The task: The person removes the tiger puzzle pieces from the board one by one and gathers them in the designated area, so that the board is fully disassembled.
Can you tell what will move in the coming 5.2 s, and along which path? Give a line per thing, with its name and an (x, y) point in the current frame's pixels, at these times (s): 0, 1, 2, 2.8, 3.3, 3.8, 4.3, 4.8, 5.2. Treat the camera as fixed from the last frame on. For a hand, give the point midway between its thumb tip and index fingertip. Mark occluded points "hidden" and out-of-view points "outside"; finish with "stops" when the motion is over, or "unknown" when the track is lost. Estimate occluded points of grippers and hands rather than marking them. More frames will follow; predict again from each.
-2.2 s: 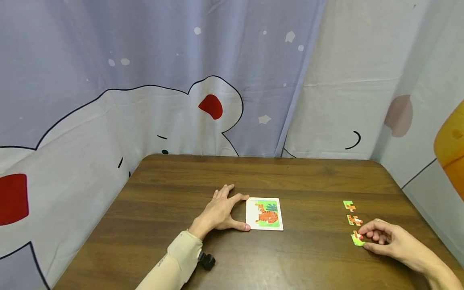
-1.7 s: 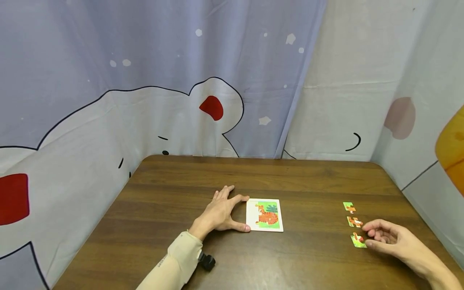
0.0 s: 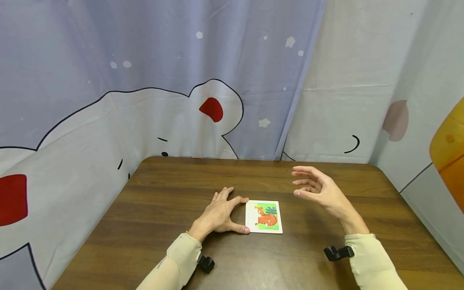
right hand: (291, 181) (263, 193) (256, 206) (254, 208) (253, 210) (254, 210) (254, 210) (253, 210) (256, 206)

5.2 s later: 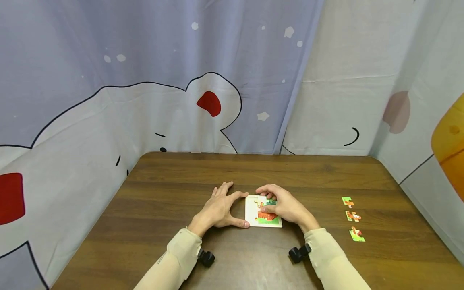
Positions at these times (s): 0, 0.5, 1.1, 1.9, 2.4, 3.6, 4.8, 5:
green and orange puzzle edge piece: (260, 201) (261, 201) (257, 202) (256, 202) (256, 203) (282, 186) (323, 196) (323, 196)
right hand: (256, 200) (260, 201) (260, 204) (254, 202) (253, 204) (280, 188) (320, 195) (320, 196)

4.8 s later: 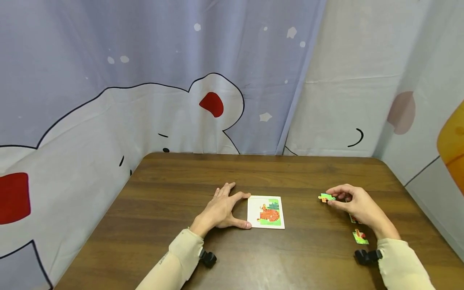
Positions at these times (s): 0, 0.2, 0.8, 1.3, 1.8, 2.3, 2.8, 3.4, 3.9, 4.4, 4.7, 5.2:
right hand: (323, 196) (323, 198) (322, 199) (323, 193) (318, 180) (292, 177) (269, 191) (262, 205) (261, 211) stops

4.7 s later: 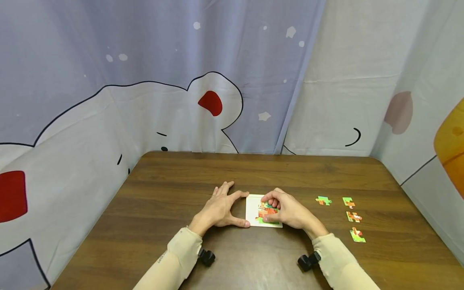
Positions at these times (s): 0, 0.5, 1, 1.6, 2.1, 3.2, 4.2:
orange puzzle center piece: (263, 209) (263, 208) (263, 208) (266, 203) (289, 190) (331, 199) (328, 215)
right hand: (259, 210) (260, 209) (261, 208) (264, 202) (286, 189) (327, 197) (323, 211)

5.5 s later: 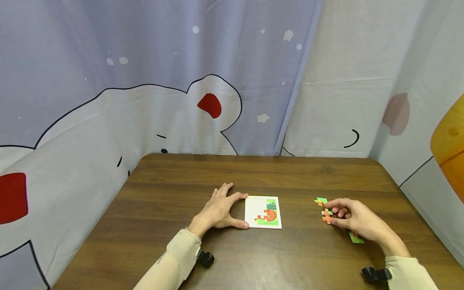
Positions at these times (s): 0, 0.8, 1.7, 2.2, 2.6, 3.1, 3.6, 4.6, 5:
right hand: (322, 213) (322, 198) (292, 183) (279, 189) (267, 198) (262, 206) (259, 213) (257, 220) (257, 220)

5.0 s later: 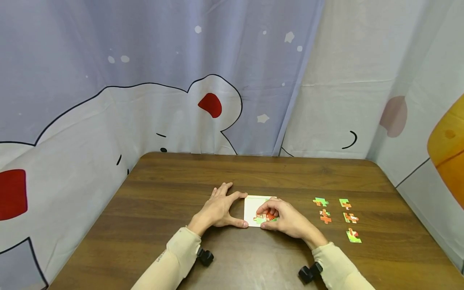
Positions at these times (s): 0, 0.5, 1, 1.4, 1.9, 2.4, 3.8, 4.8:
green puzzle piece with tiger paws: (260, 218) (261, 218) (260, 217) (261, 218) (265, 213) (285, 201) (332, 218) (329, 229)
right hand: (256, 219) (257, 219) (257, 218) (258, 218) (262, 212) (281, 200) (327, 216) (323, 226)

